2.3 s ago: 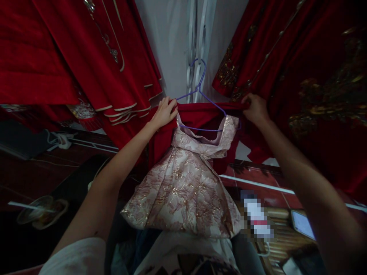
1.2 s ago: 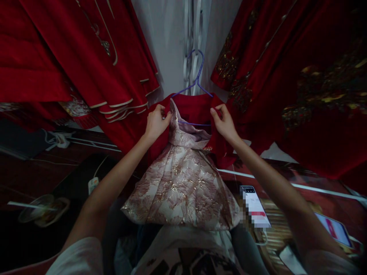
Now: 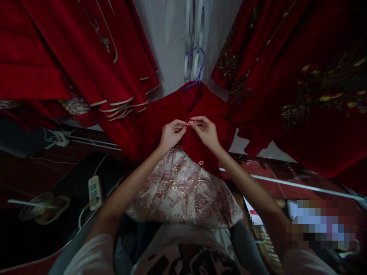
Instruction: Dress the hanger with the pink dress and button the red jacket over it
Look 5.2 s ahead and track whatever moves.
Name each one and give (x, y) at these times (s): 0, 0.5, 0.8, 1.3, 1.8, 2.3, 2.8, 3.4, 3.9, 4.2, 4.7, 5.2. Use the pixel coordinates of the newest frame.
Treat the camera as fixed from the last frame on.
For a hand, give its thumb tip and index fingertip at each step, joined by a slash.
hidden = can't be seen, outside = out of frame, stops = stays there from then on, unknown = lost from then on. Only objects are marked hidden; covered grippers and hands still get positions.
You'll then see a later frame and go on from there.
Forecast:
left hand: (187, 128)/(187, 125) (189, 128)/(189, 126) (192, 128)/(193, 127) (187, 130)/(194, 127) (187, 152)/(190, 139) (172, 141)/(172, 135) (176, 141)/(172, 133) (171, 140)/(170, 131) (172, 137)/(173, 130) stops
right hand: (191, 123)/(191, 120) (192, 125)/(191, 119) (192, 125)/(190, 117) (183, 148)/(195, 125) (195, 149)/(200, 145) (182, 140)/(183, 135) (177, 138)/(178, 135) (175, 137)/(175, 134) (176, 135)/(177, 132) (178, 134)/(179, 131) (176, 132)/(176, 129) (177, 131)/(176, 127)

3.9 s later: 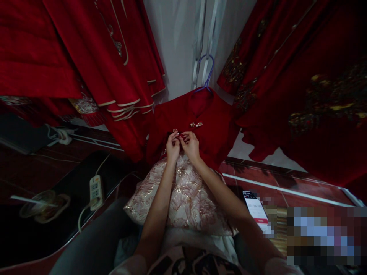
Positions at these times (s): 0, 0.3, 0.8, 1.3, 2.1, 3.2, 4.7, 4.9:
left hand: (177, 140)/(178, 132) (177, 140)/(178, 133) (177, 136)/(177, 133) (179, 138)/(178, 133) (174, 148)/(170, 141) (188, 154)/(183, 156) (187, 154)/(186, 152) (190, 153)/(188, 153)
right hand: (182, 138)/(182, 135) (184, 137)/(184, 133) (182, 135)/(181, 131) (183, 134)/(182, 130) (194, 153)/(196, 149) (210, 145)/(208, 144) (192, 149)/(192, 146) (193, 149)/(192, 146)

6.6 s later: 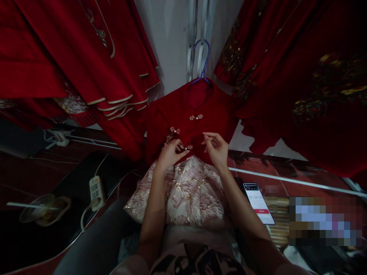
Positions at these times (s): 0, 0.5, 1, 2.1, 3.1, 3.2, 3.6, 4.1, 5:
pink brocade dress: (185, 189) (185, 189) (185, 189) (185, 189) (185, 189) (185, 189) (185, 189) (185, 189) (196, 177)
red jacket with flower buttons: (192, 124) (193, 124) (192, 124) (197, 125) (202, 128) (201, 125) (202, 103) (203, 110) (194, 124)
left hand: (188, 151)/(184, 149) (190, 149)/(184, 149) (175, 134)/(178, 134) (197, 123)/(198, 117) (188, 119)/(188, 120) (180, 120)/(177, 125) (156, 93)/(158, 93) (160, 106)/(162, 105) (172, 99)/(168, 108)
right hand: (206, 137)/(204, 134) (192, 146)/(191, 143) (195, 153)/(195, 151) (209, 159)/(207, 157) (192, 113)/(192, 109) (188, 113)/(198, 105) (237, 97)/(237, 89) (236, 95)/(233, 104) (244, 101)/(243, 102)

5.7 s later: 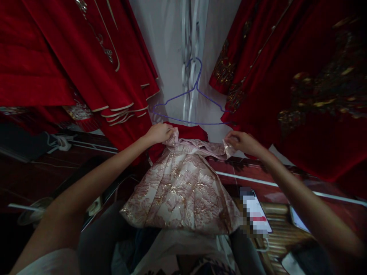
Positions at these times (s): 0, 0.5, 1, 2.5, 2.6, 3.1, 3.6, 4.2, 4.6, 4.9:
pink brocade dress: (183, 183) (184, 184) (181, 184) (181, 181) (180, 181) (181, 178) (182, 177) (183, 176) (184, 180) (178, 184)
red jacket with flower buttons: (183, 133) (183, 133) (183, 133) (183, 133) (183, 133) (157, 150) (156, 146) (152, 131) (163, 125) (168, 123)
left hand: (175, 131)/(172, 134) (194, 142)/(192, 143) (194, 139)/(192, 142) (159, 111)/(161, 114) (167, 110)/(167, 114) (164, 146)/(166, 139) (160, 135)/(163, 129) (161, 102)/(160, 103) (176, 94)/(174, 98) unknown
right hand: (226, 140)/(226, 142) (232, 113)/(230, 113) (246, 118)/(245, 118) (224, 104)/(224, 99) (225, 104)/(225, 99) (225, 103)/(224, 99) (224, 103)/(223, 98) (225, 103)/(223, 99) (226, 102)/(225, 103) (201, 112)/(206, 109)

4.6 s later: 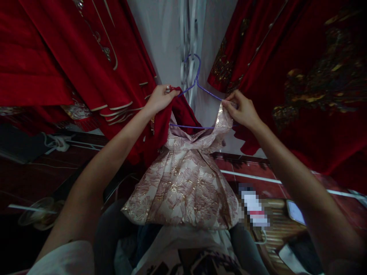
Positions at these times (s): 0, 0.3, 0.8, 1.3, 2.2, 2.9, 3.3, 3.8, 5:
pink brocade dress: (185, 176) (178, 188) stops
red jacket with flower buttons: (163, 122) (169, 121) (177, 119) (189, 117) (187, 123) (184, 124) (183, 123) (184, 122) (183, 130)
right hand: (225, 99)/(223, 100) (200, 110)/(205, 107) unknown

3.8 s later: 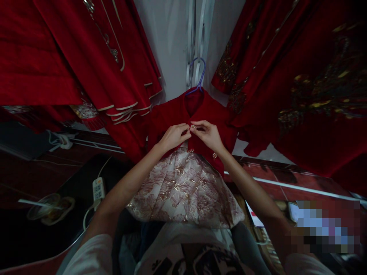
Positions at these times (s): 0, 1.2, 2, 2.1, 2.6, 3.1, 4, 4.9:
red jacket with flower buttons: (192, 125) (189, 130) (190, 134) (189, 132) (188, 130) (190, 127) (191, 129) (189, 131)
left hand: (191, 133)/(189, 136) (186, 156)/(183, 140) (183, 163)/(178, 151) (180, 161)/(173, 153) (166, 138)/(164, 137) (165, 135)/(166, 131) (171, 137)/(170, 134) (166, 154)/(162, 149)
right hand: (192, 131)/(192, 125) (189, 156)/(193, 151) (210, 155)/(207, 155) (204, 156)/(204, 155) (191, 148)/(193, 144) (174, 134)/(178, 133) (175, 133)/(178, 134) (186, 161)/(185, 157)

